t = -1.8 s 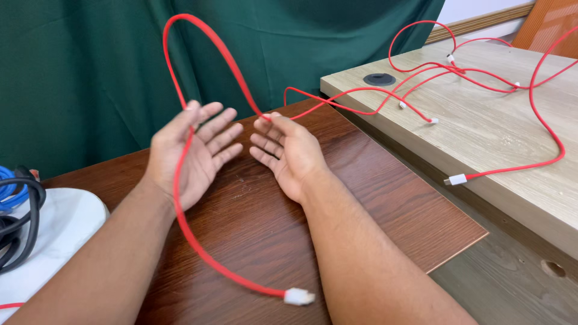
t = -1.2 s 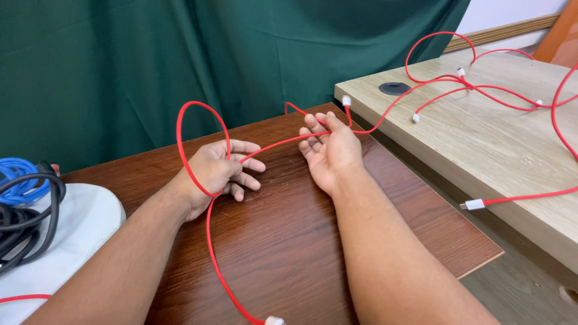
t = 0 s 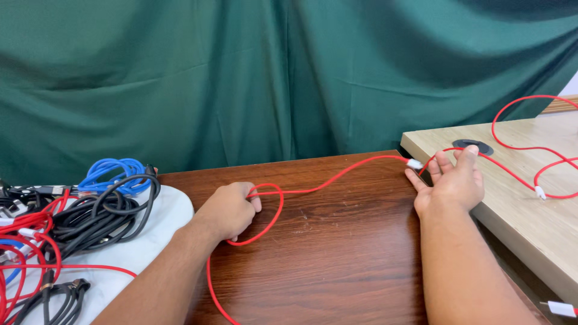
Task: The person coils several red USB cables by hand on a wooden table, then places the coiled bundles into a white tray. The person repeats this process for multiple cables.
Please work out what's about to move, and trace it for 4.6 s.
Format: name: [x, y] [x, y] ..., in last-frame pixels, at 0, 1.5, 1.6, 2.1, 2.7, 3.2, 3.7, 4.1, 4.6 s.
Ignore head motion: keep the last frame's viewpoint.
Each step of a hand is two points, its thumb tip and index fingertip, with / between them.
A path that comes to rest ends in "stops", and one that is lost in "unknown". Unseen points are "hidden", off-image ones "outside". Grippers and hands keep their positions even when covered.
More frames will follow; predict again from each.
red USB cable with white plugs: [271, 190] [141, 153] [145, 162] [203, 177] [191, 215] [236, 209] [227, 183] [222, 201] [241, 175]
red USB cable with white plugs: [456, 150] [433, 187] stops
left hand: [244, 208]/[252, 212] [149, 168]/[155, 170] [148, 166]/[154, 170] [220, 177]/[236, 187] [193, 178]/[200, 204] [239, 217]/[240, 221] [225, 186]/[208, 181] [213, 173]/[207, 193] [228, 203]/[236, 209]
right hand: [472, 153]/[460, 158] [222, 249]/[226, 250] [219, 232]/[224, 236] [216, 186]/[206, 199] [181, 236]/[155, 242] [251, 161]/[245, 142] [223, 178]/[209, 187] [212, 167]/[225, 207] [263, 136]/[242, 137]

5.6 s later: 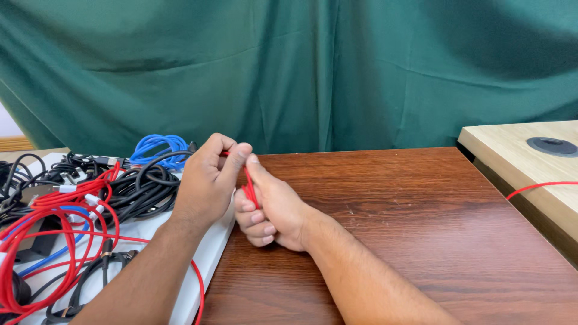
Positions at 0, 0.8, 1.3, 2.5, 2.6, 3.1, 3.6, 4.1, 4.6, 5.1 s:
red USB cable with white plugs: [250, 185] [347, 158] [265, 179] [269, 191] [266, 190] [264, 188] [261, 215] [257, 210] [250, 214] [238, 201]
left hand: [245, 149]/[237, 159] [287, 203]/[273, 209] [254, 161]/[245, 170] [260, 172]/[254, 175] [257, 174]/[251, 176] [258, 162]/[258, 177] [255, 163]/[250, 181] [249, 156]/[249, 186] [244, 154]/[246, 183] [230, 150]/[240, 170]
right hand: [249, 158]/[255, 203] [333, 137]/[322, 146] [260, 142]/[268, 188] [262, 154]/[261, 186] [261, 153]/[263, 191] [261, 141]/[276, 197] [228, 164]/[249, 204] [228, 168]/[246, 207] [235, 159]/[248, 202] [244, 171]/[239, 192]

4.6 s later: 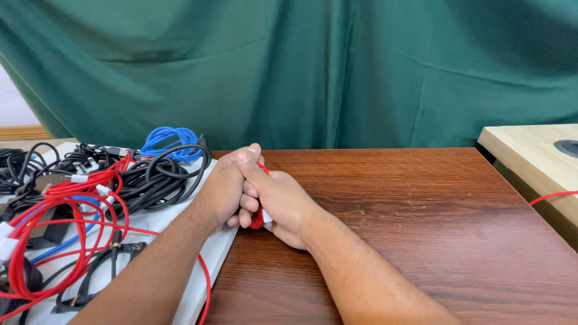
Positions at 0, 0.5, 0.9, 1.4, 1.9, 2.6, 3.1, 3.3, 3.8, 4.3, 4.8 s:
red USB cable with white plugs: [258, 206] [247, 193] [254, 202] [280, 190] [286, 185] [290, 192] [286, 201] [282, 200] [258, 189] [248, 191] [256, 183]
left hand: [254, 145]/[255, 175] [240, 141]/[249, 162] [248, 141]/[252, 151] [279, 176]/[282, 182] [282, 167]/[285, 174] [285, 179]/[290, 184] [287, 174]/[289, 185] [285, 165]/[282, 173] [252, 152]/[246, 167] [238, 144]/[225, 152] [250, 170]/[249, 163]
right hand: [245, 150]/[256, 194] [253, 162]/[248, 184] [260, 163]/[251, 186] [294, 146]/[290, 178] [304, 139]/[298, 173] [298, 147]/[299, 179] [294, 156]/[294, 185] [292, 151]/[290, 186] [268, 159]/[262, 182] [256, 167]/[251, 176] [268, 158]/[262, 172]

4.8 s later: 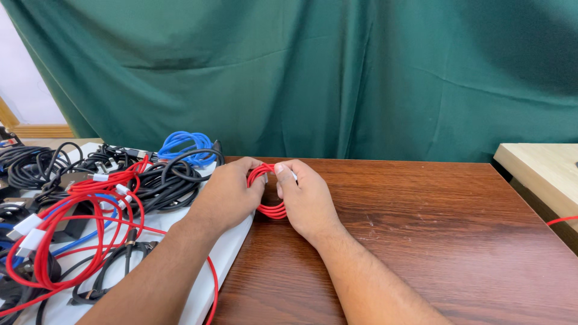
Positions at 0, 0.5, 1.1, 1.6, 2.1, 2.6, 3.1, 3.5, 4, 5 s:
red USB cable with white plugs: [267, 190] [262, 179] [264, 184] [255, 182] [233, 178] [165, 149] [90, 187] [97, 192] stops
red USB cable with white plugs: [563, 218] [563, 218] [563, 218] [563, 218] [563, 218] [563, 218] [563, 218] [563, 218] [563, 218] outside
left hand: [263, 177]/[262, 171] [250, 161]/[255, 149] [256, 167]/[253, 164] [245, 157]/[237, 165] [233, 154]/[230, 153] [246, 157]/[246, 153] [175, 147]/[174, 157] [194, 176]/[193, 166] [292, 166]/[298, 161] outside
right hand: [280, 166]/[274, 180] [280, 163]/[271, 164] [281, 167]/[272, 162] [266, 174]/[266, 168] [245, 177]/[239, 182] [220, 155]/[199, 161] [167, 179]/[152, 165] [215, 175]/[204, 169] [294, 166]/[285, 171] outside

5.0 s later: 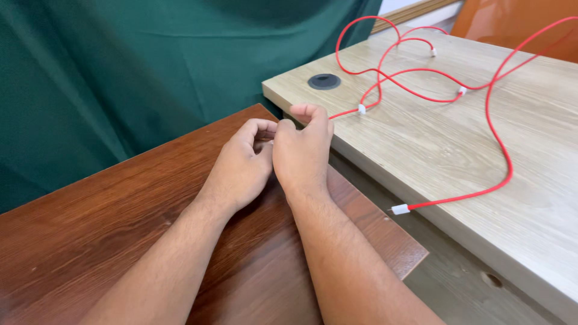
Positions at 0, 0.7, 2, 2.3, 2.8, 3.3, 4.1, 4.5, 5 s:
red USB cable with white plugs: [339, 115] [332, 99] [146, 115] [25, 153] outside outside outside outside outside
left hand: [275, 142]/[279, 133] [310, 118]/[307, 119] [123, 110]/[138, 112] [18, 160]/[39, 151] outside [13, 205]/[62, 222] outside [18, 287]/[9, 318] [24, 301]/[18, 315]
right hand: [288, 124]/[298, 110] [328, 124]/[330, 116] [168, 155]/[157, 184] [102, 257]/[99, 268] [52, 247]/[53, 286] outside outside [31, 184]/[22, 169] [41, 208]/[28, 201]

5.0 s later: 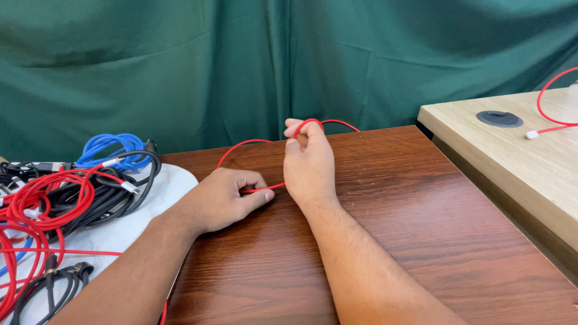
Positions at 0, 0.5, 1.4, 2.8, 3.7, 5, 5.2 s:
red USB cable with white plugs: [246, 142] [256, 140] [258, 148] [256, 155] [264, 157] [248, 161] [247, 159]
left hand: [271, 195]/[260, 204] [263, 163]/[246, 155] [241, 149]/[249, 170] [232, 158]/[251, 154] [249, 150]/[252, 179] [232, 156]/[240, 165] [225, 150]/[236, 160]
right hand: [291, 140]/[287, 133] [267, 156]/[259, 160] [252, 143]/[250, 169] [253, 153]/[238, 145] [274, 189]/[258, 162] [256, 164]/[242, 163] [255, 162]/[238, 161]

